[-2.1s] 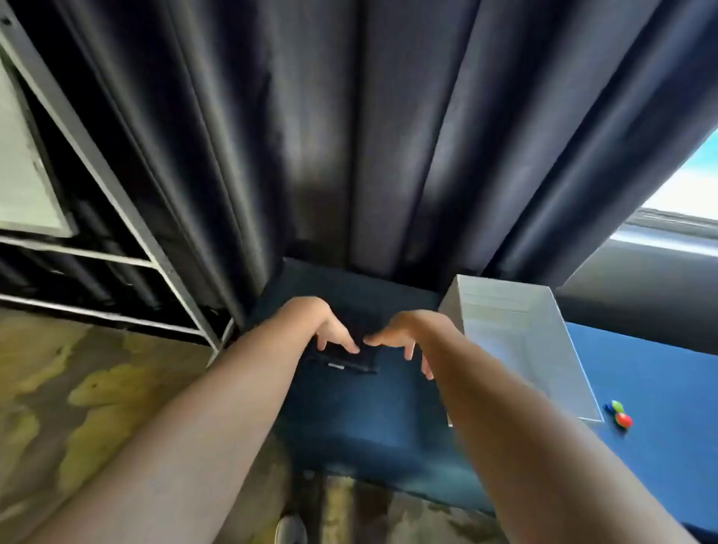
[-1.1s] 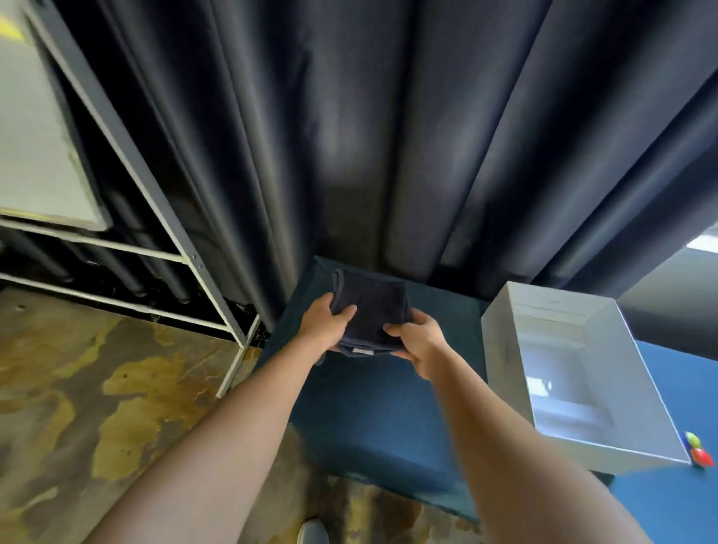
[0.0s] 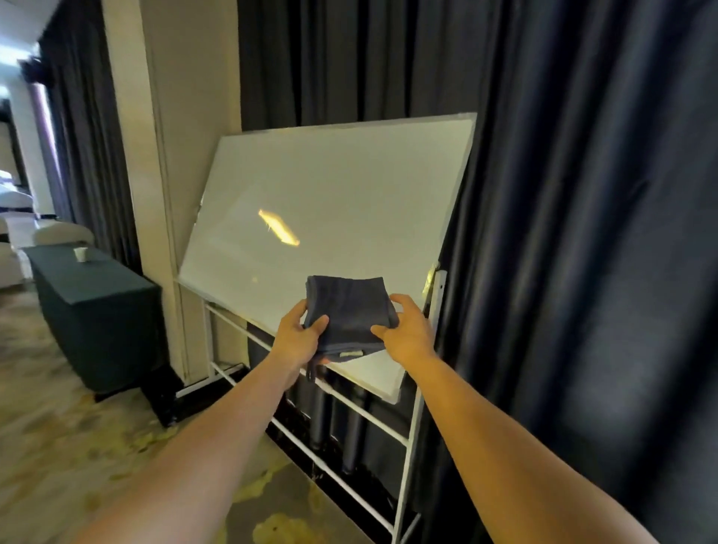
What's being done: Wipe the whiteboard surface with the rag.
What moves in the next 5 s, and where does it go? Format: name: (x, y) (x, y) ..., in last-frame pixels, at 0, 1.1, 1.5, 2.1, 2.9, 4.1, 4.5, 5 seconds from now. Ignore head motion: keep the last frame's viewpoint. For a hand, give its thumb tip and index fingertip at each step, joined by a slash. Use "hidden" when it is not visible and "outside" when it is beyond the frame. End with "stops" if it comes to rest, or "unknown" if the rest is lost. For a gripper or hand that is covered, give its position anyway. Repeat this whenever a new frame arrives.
dark gray folded rag: (349, 316) (337, 167) (341, 132) (382, 141) (373, 144) (410, 140) (402, 150) (417, 161)
left hand: (327, 315)/(327, 302) (327, 163)/(329, 159) (337, 129)/(333, 132) (343, 122)/(341, 133) (339, 120)/(338, 130) (373, 118)/(373, 123) (404, 116)/(404, 117) (429, 114)/(429, 117)
right hand: (372, 327)/(385, 298) (348, 174)/(355, 152) (351, 141)/(351, 125) (375, 127)/(394, 114) (379, 133)/(376, 118) (411, 137)/(420, 119) (403, 153)/(405, 136) (417, 167)/(422, 150)

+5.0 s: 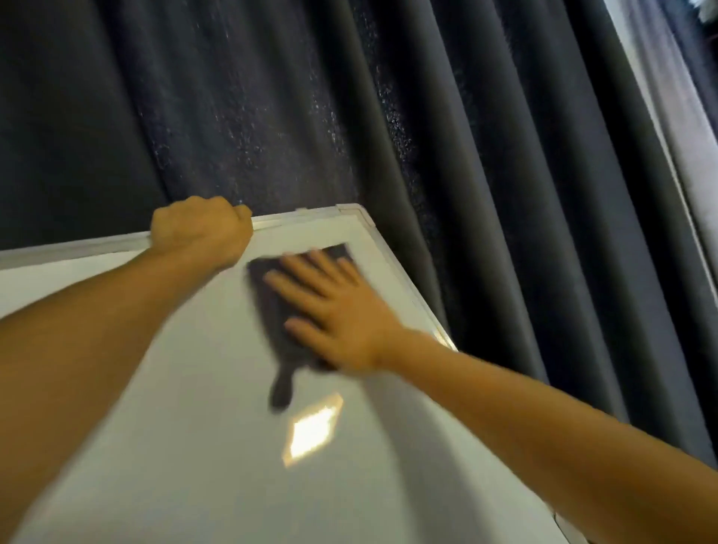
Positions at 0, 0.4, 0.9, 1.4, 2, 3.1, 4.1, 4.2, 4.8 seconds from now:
dark gray folded rag: (309, 305) (411, 384) (516, 462) (546, 540) outside outside outside outside outside
left hand: (233, 204)/(211, 216) (219, 220)/(199, 226) (502, 425)/(476, 419) (549, 448)/(513, 447) (598, 505)/(538, 481) outside outside outside outside
right hand: (295, 324)/(280, 281) (390, 402)/(391, 345) (500, 471)/(527, 437) (545, 525)/(540, 542) outside outside outside outside outside

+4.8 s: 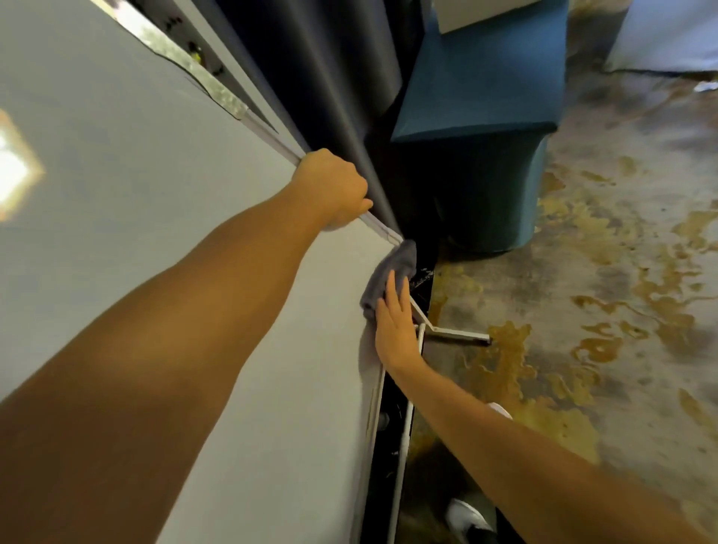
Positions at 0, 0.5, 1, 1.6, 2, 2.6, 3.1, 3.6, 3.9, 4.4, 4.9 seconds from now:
dark gray folded rag: (388, 283) (395, 224) (359, 271) (390, 316) (345, 496) (368, 442) outside outside outside outside outside
left hand: (369, 198)/(338, 196) (396, 237)/(390, 240) (369, 383)/(377, 346) (414, 401)/(377, 355) (405, 398)/(375, 356) (385, 382)/(373, 375) (372, 477)/(350, 460) outside outside outside outside
right hand: (374, 304)/(379, 283) (407, 255)/(390, 214) (389, 251)/(325, 272) (427, 276)/(413, 328) (372, 464)/(370, 521) (390, 401)/(397, 431) outside outside outside outside outside

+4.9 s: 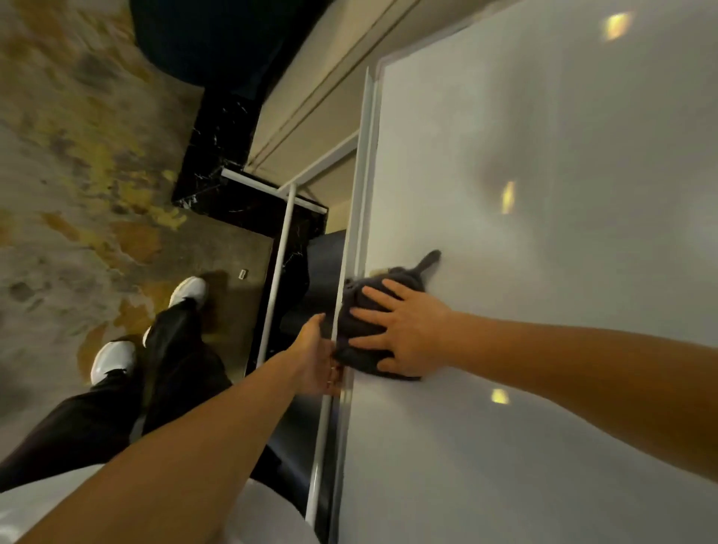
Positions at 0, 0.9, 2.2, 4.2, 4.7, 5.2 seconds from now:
dark gray folded rag: (379, 323) (407, 66) outside outside outside hidden
left hand: (332, 316)/(366, 353) (366, 84)/(392, 113) (529, 6)/(518, 19) outside outside unknown
right hand: (372, 363)/(347, 339) (386, 90)/(384, 60) outside outside outside unknown

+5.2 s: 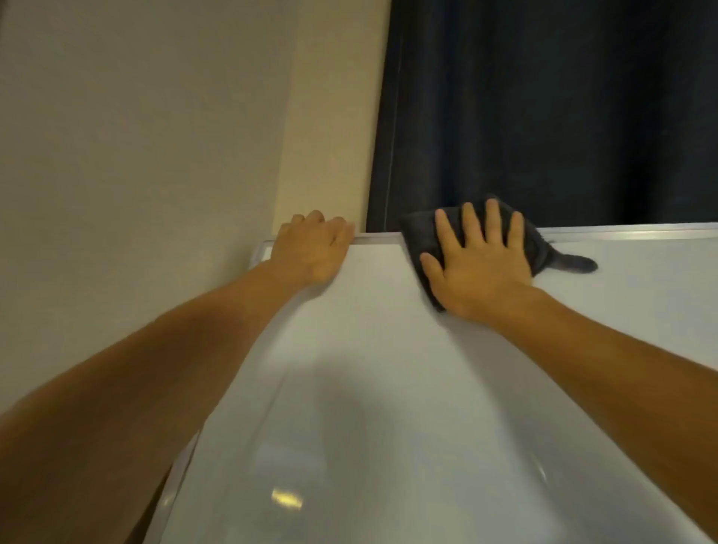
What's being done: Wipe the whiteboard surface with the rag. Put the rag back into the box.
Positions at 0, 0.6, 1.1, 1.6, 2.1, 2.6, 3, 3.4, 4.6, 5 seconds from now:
dark gray folded rag: (476, 252) (648, 250) outside outside outside outside hidden hidden hidden hidden
left hand: (336, 219)/(337, 230) (438, 214)/(409, 233) (628, 208)/(579, 228) outside outside outside outside unknown
right hand: (426, 253)/(444, 209) (590, 243)/(627, 201) outside outside outside outside unknown

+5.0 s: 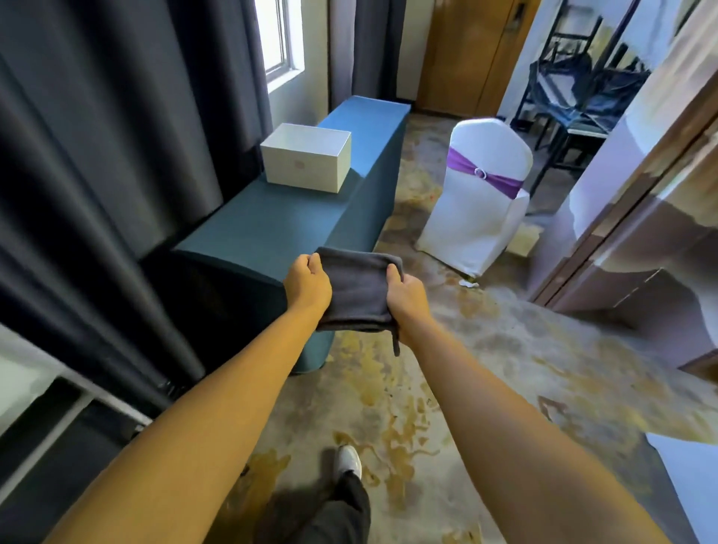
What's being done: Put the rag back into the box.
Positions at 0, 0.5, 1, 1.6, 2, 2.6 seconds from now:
dark gray folded rag: (358, 289) (378, 159) (363, 119) (308, 138) (304, 156) (311, 148)
left hand: (311, 254)/(320, 273) (346, 137)/(352, 148) (337, 107)/(340, 116) (286, 137)/(290, 146) (285, 154)/(290, 161) (302, 146)/(295, 153)
right hand: (388, 266)/(375, 284) (397, 144)/(392, 158) (373, 104)/(373, 114) (307, 122)/(316, 128) (298, 144)/(302, 152) (311, 137)/(305, 139)

